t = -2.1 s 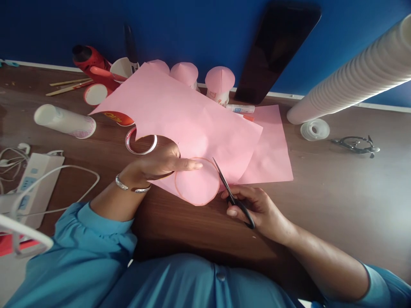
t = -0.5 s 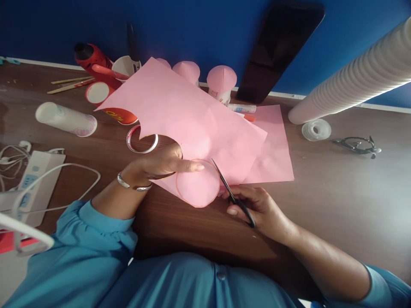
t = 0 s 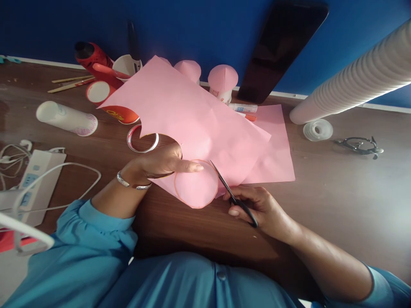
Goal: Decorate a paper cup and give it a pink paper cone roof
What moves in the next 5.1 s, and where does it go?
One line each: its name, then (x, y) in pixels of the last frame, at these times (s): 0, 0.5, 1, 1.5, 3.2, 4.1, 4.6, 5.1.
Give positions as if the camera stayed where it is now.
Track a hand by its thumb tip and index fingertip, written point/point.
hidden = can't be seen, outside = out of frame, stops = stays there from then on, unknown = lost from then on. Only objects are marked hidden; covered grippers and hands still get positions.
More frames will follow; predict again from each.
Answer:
black-handled scissors: (233, 198) (234, 198) (234, 199) (233, 200) (253, 192) (259, 227) (258, 226) (239, 218)
pink paper sheet with curved cutouts: (194, 125) (195, 126) (193, 127) (197, 129) (225, 134) (214, 150) (209, 159) (205, 160)
pink paper circle: (196, 184) (194, 185) (194, 185) (191, 185) (229, 172) (193, 195) (187, 196) (178, 190)
left hand: (204, 167)/(167, 161) (200, 174)/(165, 160) (204, 171)/(171, 158) (203, 172)/(172, 160) (158, 142)/(209, 146) (189, 179)/(185, 179) (184, 179)/(184, 177) (175, 167)/(169, 166)
right hand: (225, 212)/(223, 204) (226, 213)/(223, 206) (227, 216)/(225, 209) (226, 213)/(227, 210) (245, 204)/(241, 201) (263, 255)/(247, 243) (272, 269)/(257, 248) (251, 241)/(233, 237)

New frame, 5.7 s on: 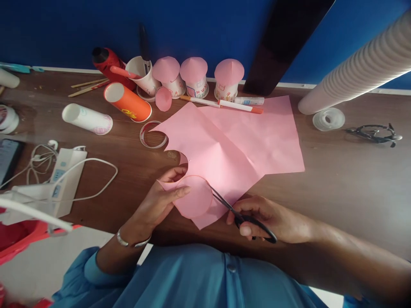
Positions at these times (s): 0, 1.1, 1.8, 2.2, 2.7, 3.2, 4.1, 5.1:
black-handled scissors: (234, 212) (251, 208) (265, 216) (257, 212) (257, 211) (248, 201) (250, 182) (249, 177)
pink paper sheet with curved cutouts: (211, 154) (218, 148) (279, 147) (257, 144) (255, 147) (256, 144) (263, 140) (264, 138)
pink paper circle: (192, 196) (205, 191) (223, 160) (221, 166) (218, 168) (219, 166) (225, 165) (225, 165)
left hand: (192, 187)/(190, 174) (209, 178)/(202, 171) (241, 146)/(231, 135) (227, 161)/(221, 151) (232, 172)/(226, 167) (234, 172)/(228, 170) (236, 172)/(238, 171) (236, 172)/(234, 174)
right hand: (233, 234)/(231, 228) (246, 229)/(255, 231) (275, 237)/(253, 225) (258, 224)/(246, 224) (258, 221)/(248, 222) (248, 207)/(243, 216) (247, 188)/(239, 192) (247, 187)/(242, 190)

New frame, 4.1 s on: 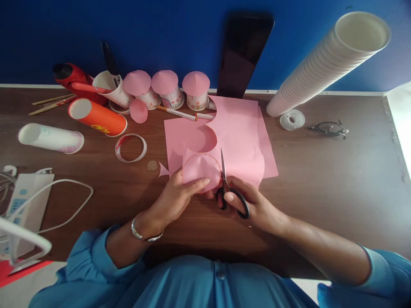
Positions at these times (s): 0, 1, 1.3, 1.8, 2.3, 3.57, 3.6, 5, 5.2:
black-handled scissors: (227, 187) (225, 182) (225, 182) (225, 182) (226, 182) (226, 182) (226, 182) (237, 184) (273, 176)
pink paper sheet with curved cutouts: (234, 145) (235, 143) (235, 143) (235, 144) (236, 144) (235, 144) (235, 144) (241, 162) (241, 162)
pink paper circle: (202, 173) (203, 173) (203, 173) (203, 173) (203, 173) (201, 172) (202, 172) (187, 162) (172, 154)
left hand: (213, 179)/(216, 177) (214, 179)/(213, 181) (214, 178)/(214, 179) (214, 178)/(214, 178) (213, 178)/(213, 175) (212, 178)/(211, 175) (211, 178)/(210, 175) (196, 170)/(193, 176) (181, 160)/(177, 168)
right hand: (221, 194)/(219, 197) (222, 193)/(221, 195) (221, 193)/(220, 193) (220, 194)/(216, 191) (220, 193)/(220, 193) (222, 193)/(220, 195) (222, 193)/(221, 195) (230, 196)/(232, 192) (253, 182)/(259, 169)

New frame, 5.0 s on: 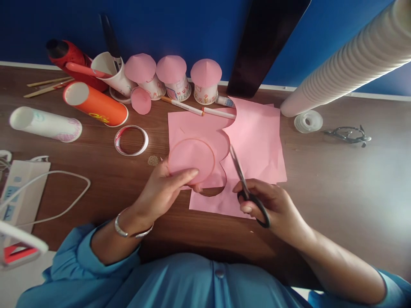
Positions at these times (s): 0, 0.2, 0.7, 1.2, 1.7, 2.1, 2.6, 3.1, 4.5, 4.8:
black-handled scissors: (245, 189) (286, 183) (283, 170) (254, 134) (243, 145) (233, 155) (237, 168) (240, 206) (236, 199) (236, 199)
pink paper circle: (191, 161) (175, 152) (196, 134) (222, 137) (209, 148) (201, 148) (204, 163) (206, 195) stops
left hand: (201, 171)/(197, 176) (185, 159)/(180, 167) (203, 143)/(199, 152) (231, 143)/(226, 137) (217, 133)/(213, 131) (212, 131)/(211, 136) (221, 144)/(219, 146) (225, 181)/(221, 178) (225, 185)/(222, 166) (225, 185)/(223, 171)
right hand: (237, 203)/(238, 197) (262, 188)/(269, 174) (262, 168)/(272, 153) (235, 141)/(241, 132) (229, 154)/(229, 140) (225, 170)/(229, 170) (235, 192)/(241, 186) (236, 234)/(243, 222) (230, 221)/(237, 213) (230, 223)/(237, 212)

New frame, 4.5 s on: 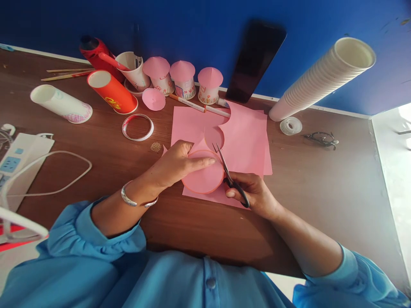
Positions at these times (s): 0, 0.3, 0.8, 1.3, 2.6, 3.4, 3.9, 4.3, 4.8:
pink paper circle: (203, 171) (203, 171) (203, 172) (201, 172) (195, 173) (193, 171) (194, 168) (193, 166) (192, 163)
left hand: (221, 159)/(219, 149) (221, 159)/(220, 152) (219, 158)/(216, 152) (218, 159)/(213, 159) (214, 163)/(204, 166) (211, 161)/(181, 161) (209, 160)/(193, 167) unknown
right hand: (223, 193)/(229, 193) (223, 194)/(229, 193) (224, 194)/(228, 192) (223, 195)/(226, 194) (222, 198)/(213, 189) stops

